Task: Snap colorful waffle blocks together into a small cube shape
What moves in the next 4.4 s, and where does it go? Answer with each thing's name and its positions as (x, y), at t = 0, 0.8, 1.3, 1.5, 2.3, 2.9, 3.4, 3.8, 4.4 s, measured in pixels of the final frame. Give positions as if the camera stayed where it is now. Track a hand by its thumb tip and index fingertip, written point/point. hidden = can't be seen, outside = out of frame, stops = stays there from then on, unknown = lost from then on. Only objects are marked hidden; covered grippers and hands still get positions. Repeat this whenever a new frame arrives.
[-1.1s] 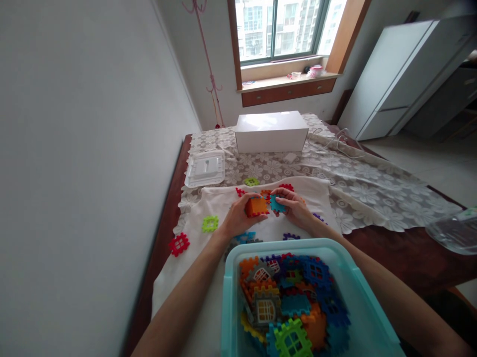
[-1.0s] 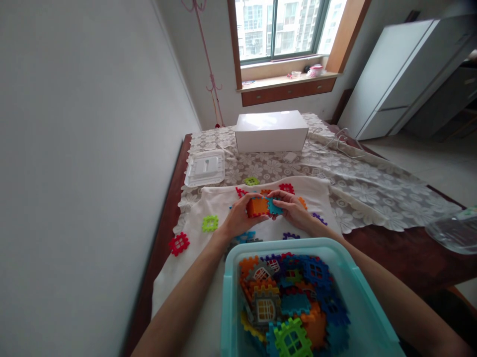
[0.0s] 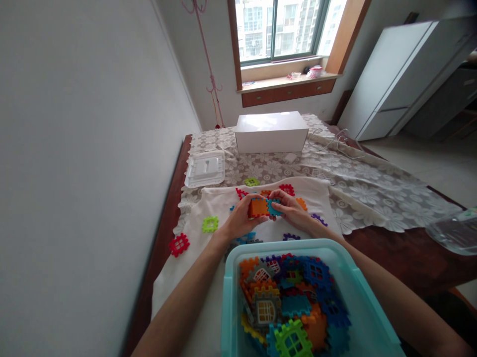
right hand: (271, 204)/(271, 200) (271, 202)/(273, 197) (271, 207)/(270, 196) (272, 207)/(270, 196) (270, 206)/(266, 198) (268, 208)/(273, 208) (274, 209)/(272, 212) (275, 209)/(269, 213) (276, 209)/(266, 213)

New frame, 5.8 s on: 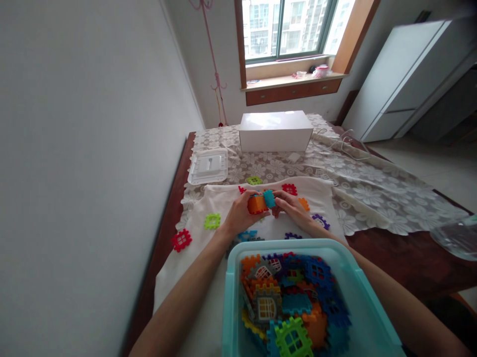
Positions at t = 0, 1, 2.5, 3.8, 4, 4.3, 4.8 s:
partial waffle block cube with orange face: (257, 204) (257, 205) (258, 203) (260, 206) (259, 204) (253, 200) (243, 198)
turquoise waffle block: (269, 198) (269, 201) (273, 201) (273, 205) (273, 202) (266, 194) (246, 179)
left hand: (269, 213)/(259, 196) (269, 216)/(260, 197) (269, 215)/(258, 196) (269, 218)/(264, 201) (269, 217)/(261, 198) (266, 208)/(251, 191) (238, 185)/(249, 191)
right hand: (274, 200)/(269, 198) (271, 204)/(266, 204) (274, 202)/(266, 197) (278, 209)/(271, 203) (276, 207)/(270, 201) (283, 191)/(278, 189) (286, 197)/(284, 187)

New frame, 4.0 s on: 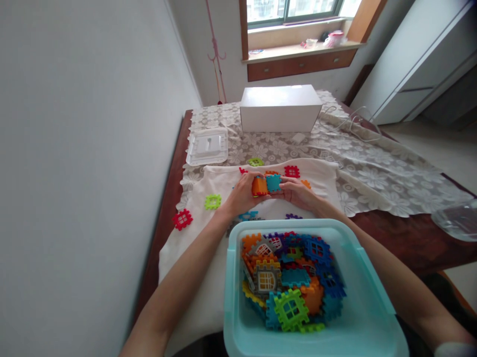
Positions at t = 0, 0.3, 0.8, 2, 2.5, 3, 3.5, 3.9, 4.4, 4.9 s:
partial waffle block cube with orange face: (259, 185) (253, 180) (243, 178) (249, 173) (250, 172) (252, 175) (256, 179) stops
turquoise waffle block: (274, 182) (267, 174) (246, 158) (235, 161) (235, 161) (234, 169) (239, 171) stops
red waffle block: (292, 172) (292, 172) (291, 174) (273, 181) (276, 180) (274, 180) stops
left hand: (269, 198)/(262, 179) (267, 189)/(251, 171) (238, 164)/(250, 171) (246, 166)/(253, 164) (246, 167)/(253, 167) (249, 168)/(254, 168) (255, 175)/(258, 172) (257, 177)/(259, 172) (256, 176)/(259, 171) (259, 179)/(260, 169)
right hand: (277, 188)/(270, 182) (285, 171)/(279, 170) (287, 179)/(285, 169) (275, 182)/(276, 174) (271, 187)/(273, 174) (270, 185)/(272, 179) (274, 185)/(267, 184) stops

